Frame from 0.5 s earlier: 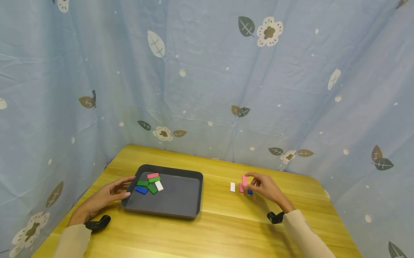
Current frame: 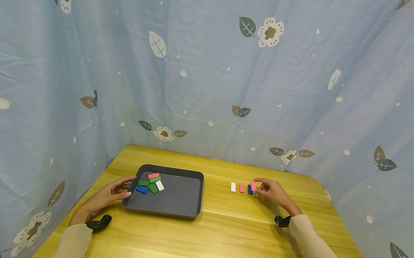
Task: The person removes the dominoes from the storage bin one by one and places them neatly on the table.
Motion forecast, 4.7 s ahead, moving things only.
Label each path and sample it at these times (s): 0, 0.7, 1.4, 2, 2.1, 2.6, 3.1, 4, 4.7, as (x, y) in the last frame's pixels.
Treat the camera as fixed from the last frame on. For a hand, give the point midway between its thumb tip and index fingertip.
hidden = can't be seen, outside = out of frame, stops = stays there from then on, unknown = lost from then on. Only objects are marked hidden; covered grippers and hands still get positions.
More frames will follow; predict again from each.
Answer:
pink domino: (253, 186) (260, 190) stops
right hand: (252, 187) (259, 190) (259, 188) (242, 175) (237, 173) (211, 169) (186, 173) (161, 182) (159, 186)

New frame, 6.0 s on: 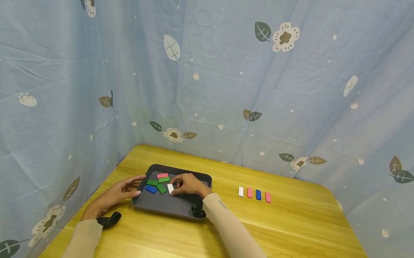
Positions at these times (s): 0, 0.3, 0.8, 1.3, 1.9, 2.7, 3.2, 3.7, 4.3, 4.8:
white domino: (171, 188) (174, 183) (190, 177) (207, 177) (231, 181) (261, 190) (273, 195) (276, 197) stops
right hand: (168, 190) (171, 185) (186, 180) (204, 179) (227, 181) (258, 191) (271, 196) (273, 197) (275, 199) (267, 188)

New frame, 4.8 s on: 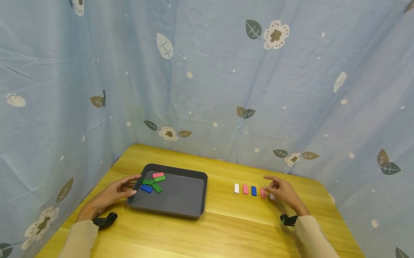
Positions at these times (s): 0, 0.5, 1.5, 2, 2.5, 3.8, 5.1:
green domino: (157, 187) (157, 187) (157, 187) (157, 187) (157, 187) (158, 188) (191, 179)
right hand: (262, 184) (235, 176) (184, 176) (167, 181) (159, 187) (156, 189) (189, 181)

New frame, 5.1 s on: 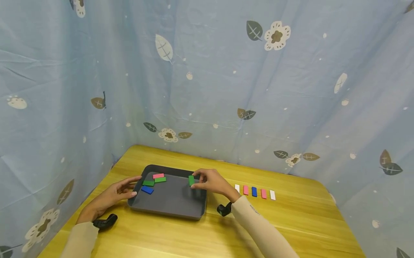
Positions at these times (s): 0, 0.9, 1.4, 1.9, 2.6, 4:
green domino: (191, 181) (223, 188) (236, 198) (238, 203) stops
right hand: (189, 182) (221, 190) (234, 200) (235, 204) (236, 197) (179, 176)

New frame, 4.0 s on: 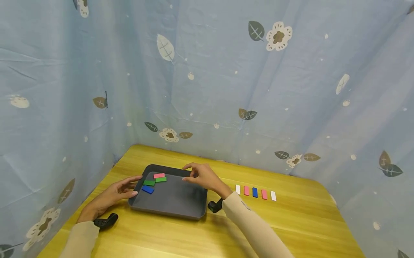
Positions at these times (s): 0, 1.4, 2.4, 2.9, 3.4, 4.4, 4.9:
blue domino: (148, 189) (148, 189) (145, 193) (146, 192) (161, 184) (210, 184) (228, 191)
right hand: (180, 176) (150, 191) (144, 194) (145, 193) (160, 184) (209, 185) (226, 193)

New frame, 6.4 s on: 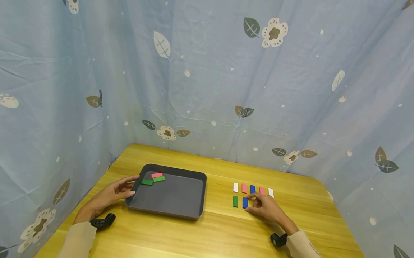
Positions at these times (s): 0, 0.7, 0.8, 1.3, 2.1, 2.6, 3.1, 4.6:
right hand: (244, 205) (233, 186) (229, 184) (207, 175) (176, 175) (164, 178) (160, 181) (160, 182)

